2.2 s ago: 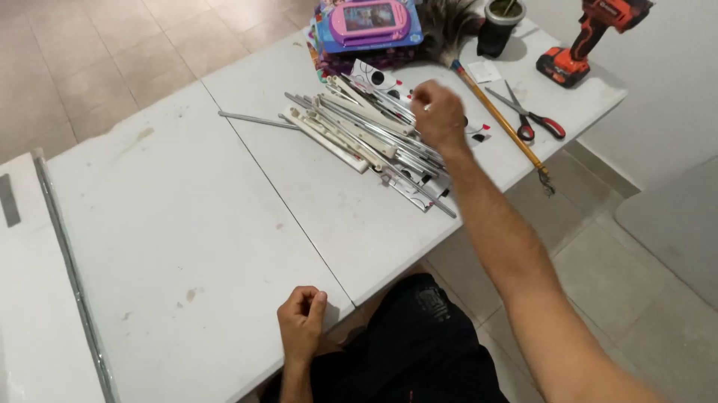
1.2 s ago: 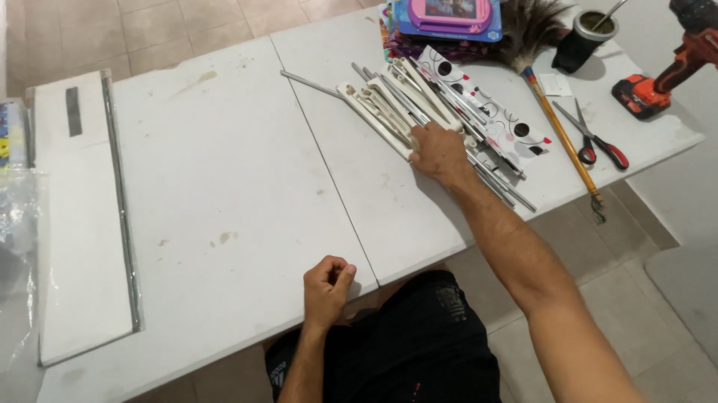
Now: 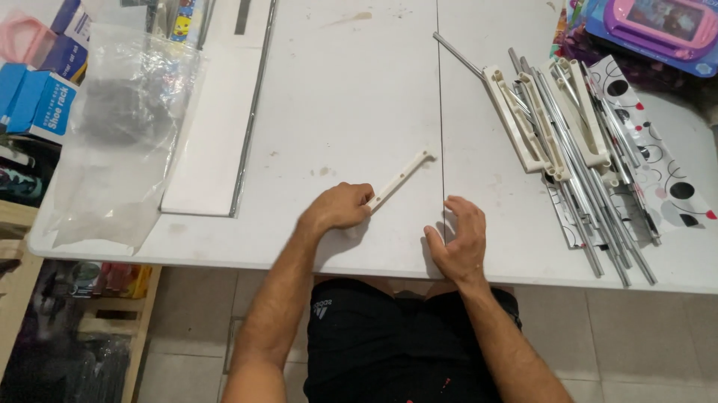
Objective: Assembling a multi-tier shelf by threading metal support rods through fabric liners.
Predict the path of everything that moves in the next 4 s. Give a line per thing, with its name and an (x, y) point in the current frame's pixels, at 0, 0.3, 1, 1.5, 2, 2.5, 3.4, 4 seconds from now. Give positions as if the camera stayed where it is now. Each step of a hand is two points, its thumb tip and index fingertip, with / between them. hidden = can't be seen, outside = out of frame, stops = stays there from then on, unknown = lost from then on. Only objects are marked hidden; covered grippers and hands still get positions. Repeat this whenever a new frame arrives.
white plastic shelf bracket: (396, 182) (391, 201) (308, 122) (291, 116) stops
white plastic shelf bracket: (512, 120) (512, 120) (512, 120) (512, 120) (452, 148) (406, 149) (298, 115) (298, 117)
white plastic shelf bracket: hidden hidden hidden hidden (521, 132) (521, 132) (521, 124) (499, 129)
left hand: (366, 211)/(367, 208) (358, 175)/(361, 165) (310, 165)/(311, 154) (326, 178)/(327, 169) (387, 193)/(391, 172) (373, 177)/(371, 173) (331, 161)/(324, 155) (430, 196)/(426, 187)
right hand: (426, 225)/(444, 204) (415, 229)/(422, 218) (407, 243)/(412, 221) (476, 177)/(506, 157) (486, 181)/(484, 176) (479, 187)/(498, 171) (509, 181)/(524, 169) (476, 187)/(485, 170)

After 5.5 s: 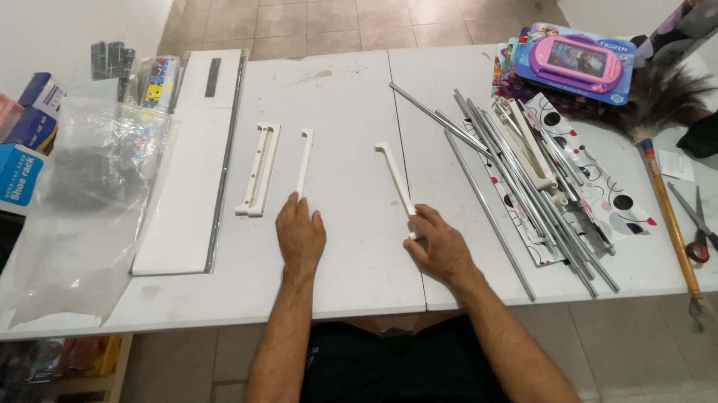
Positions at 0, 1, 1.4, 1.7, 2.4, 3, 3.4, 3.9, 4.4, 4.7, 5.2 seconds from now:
white plastic shelf bracket: (255, 169) (234, 165) stops
white plastic shelf bracket: (267, 170) (246, 165) stops
white plastic shelf bracket: (304, 166) (257, 165) stops
white plastic shelf bracket: (398, 186) (269, 162) stops
white plastic shelf bracket: hidden hidden hidden (530, 145) (528, 139) (525, 146) (376, 213) (371, 221) (380, 220) stops
white plastic shelf bracket: hidden hidden hidden hidden (496, 148) (496, 148) (496, 148) (496, 148) (496, 148) (494, 149) (401, 191)
left hand: (316, 213)/(305, 200) (307, 203)/(285, 186) (306, 217)/(294, 199) (363, 239)/(359, 229) (370, 242)/(367, 234) (368, 240)/(366, 233) (380, 244)/(374, 222) (386, 251)/(380, 227) (390, 261)/(384, 231) stops
right hand: (405, 243)/(410, 221) (392, 245)/(394, 223) (468, 215)/(478, 194) (518, 209)/(530, 196) (530, 190)/(534, 176) (531, 192)/(541, 182) (402, 252)/(411, 240) (490, 223)/(499, 213) (473, 214)/(481, 206) (514, 193)/(520, 176) (429, 228)/(428, 226)

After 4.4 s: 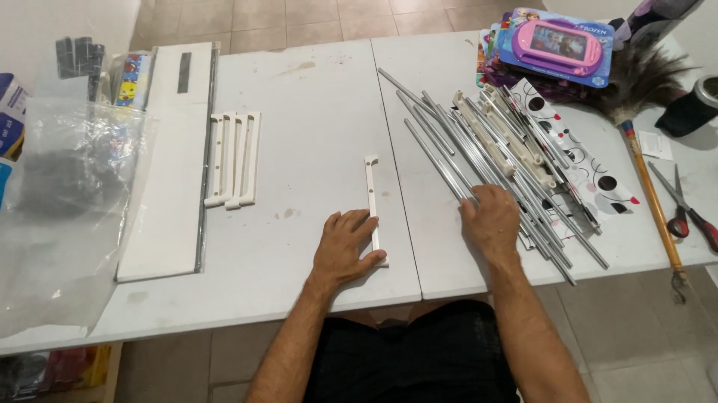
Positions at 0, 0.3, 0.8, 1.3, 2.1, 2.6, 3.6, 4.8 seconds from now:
white plastic shelf bracket: (484, 134) (483, 135) (395, 180) (404, 185) stops
white plastic shelf bracket: hidden hidden (517, 142) (517, 142) (461, 154) (399, 183) stops
white plastic shelf bracket: hidden hidden hidden hidden hidden (513, 140) (510, 141) (416, 195)
white plastic shelf bracket: hidden hidden hidden hidden hidden hidden (523, 137) (511, 125)
left hand: (386, 252)/(378, 222) (387, 253)/(378, 223) (389, 254)/(378, 221) (423, 257)/(416, 221) (422, 254)/(411, 220) (411, 257)/(416, 221) (413, 258)/(415, 224) (416, 267)/(420, 237)
right hand: (466, 201)/(472, 192) (504, 178)/(510, 161) (423, 217)/(421, 215) (488, 203)/(493, 191) (462, 201)/(461, 202) (441, 224)/(442, 204) (534, 177)/(535, 174) (515, 172)/(519, 170)

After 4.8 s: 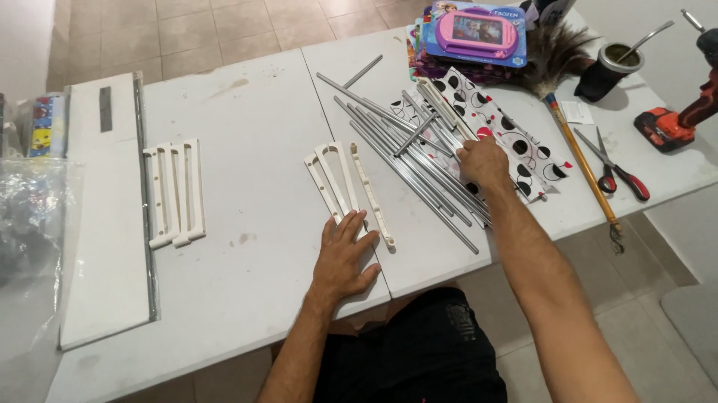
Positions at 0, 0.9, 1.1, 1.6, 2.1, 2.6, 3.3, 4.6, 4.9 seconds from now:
white plastic shelf bracket: (156, 197) (156, 197) (156, 197) (156, 197) (152, 194) (150, 174) (150, 130) stops
white plastic shelf bracket: (169, 194) (169, 194) (169, 194) (169, 194) (164, 188) (162, 168) (162, 125) (162, 131) (162, 131)
white plastic shelf bracket: (182, 196) (182, 196) (182, 196) (182, 196) (178, 186) (175, 167) (173, 125) (172, 134) (172, 134)
white plastic shelf bracket: (194, 188) (194, 188) (194, 188) (194, 188) (191, 181) (189, 162) (184, 121) (183, 128) (183, 128)
white plastic shelf bracket: (328, 198) (328, 198) (304, 208) (258, 209) (190, 197) (187, 170) (190, 126) (194, 139) (194, 139)
white plastic shelf bracket: (337, 189) (337, 189) (313, 199) (266, 197) (199, 183) (197, 158) (200, 112) (203, 122) (203, 122)
white plastic shelf bracket: (350, 187) (350, 187) (343, 185) (290, 182) (217, 178) (215, 154) (210, 111) stops
white plastic shelf bracket: (372, 195) (372, 195) (354, 191) (300, 183) (228, 190) (223, 167) (216, 120) stops
white plastic shelf bracket: (447, 113) (372, 189) (358, 189) (303, 179) (234, 185) (228, 160) (223, 116) stops
left hand: (379, 266)/(378, 236) (375, 262)/(372, 230) (380, 265)/(373, 224) (344, 234)/(331, 215) (234, 242)/(195, 212) (240, 203)/(198, 183) (232, 153)/(189, 139) (361, 252)/(344, 226) (359, 253)/(343, 227)
right hand: (458, 156)/(462, 154) (390, 237)/(394, 237) (376, 244)/(369, 224) (389, 246)/(385, 217) (387, 246)/(380, 221) (384, 246)/(377, 223) (385, 246)/(378, 224) (498, 181)/(512, 161) (509, 154)/(509, 164)

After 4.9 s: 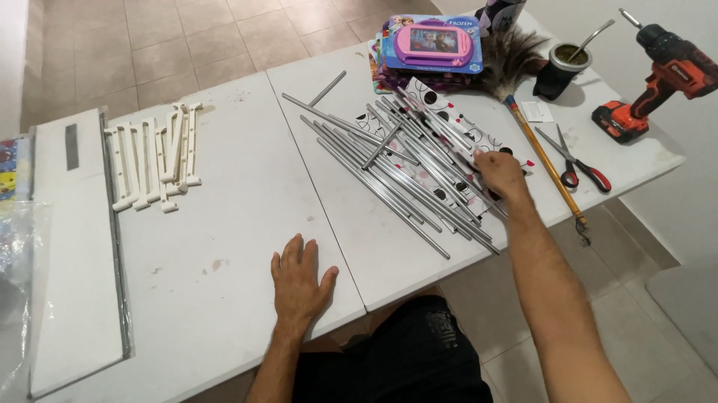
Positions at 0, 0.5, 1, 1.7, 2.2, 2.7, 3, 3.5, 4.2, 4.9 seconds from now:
circle-patterned fabric liner: (462, 134) (458, 135) (449, 131) (446, 116) (448, 104) (478, 61) (400, 84) (291, 190) (301, 222) (301, 222)
circle-patterned fabric liner: hidden hidden hidden hidden hidden (433, 180) (433, 180) (433, 180) (442, 135) (466, 117)
left hand: (333, 268)/(316, 244) (332, 267)/(315, 247) (331, 267)/(314, 247) (331, 267)/(315, 248) (331, 267)/(315, 249) (330, 269)/(313, 251) (330, 268)/(312, 249) (242, 237)/(215, 212) (275, 270)/(254, 249) (273, 268)/(258, 252)
right hand: (474, 157)/(476, 166) (462, 146)/(457, 141) (461, 147)/(462, 136) (477, 119)/(475, 117) (490, 94)/(493, 93) (534, 53)/(525, 57) (469, 72)/(457, 65) (331, 200)/(333, 183) (466, 162)/(487, 147) (500, 103)/(501, 86)

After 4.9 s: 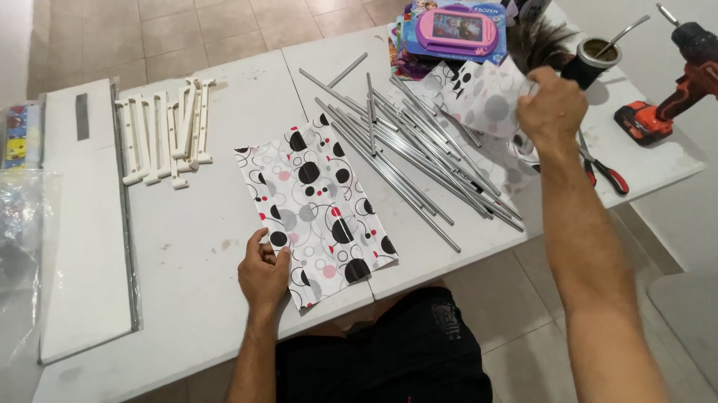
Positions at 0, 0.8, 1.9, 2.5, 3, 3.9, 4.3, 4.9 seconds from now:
circle-patterned fabric liner: (494, 106) (220, 293) (275, 220) (237, 240) (220, 252) (260, 232) stops
short metal rod: (372, 125) (372, 125) (372, 125) (372, 125) (382, 121) (374, 238) (368, 244) (358, 252)
left hand: (284, 250)/(268, 233) (292, 248)/(268, 233) (323, 269)/(267, 223) (250, 256)/(224, 244) (254, 260)/(223, 244) (342, 273)/(332, 255) (336, 259)/(332, 254) (339, 263)/(335, 258)
right hand: (525, 95)/(528, 78) (337, 213)/(327, 183) (349, 211)/(348, 195) (344, 234)/(344, 221) (386, 147)/(388, 143) (401, 239)/(393, 234) (403, 234)/(393, 236) (396, 241)/(383, 242)

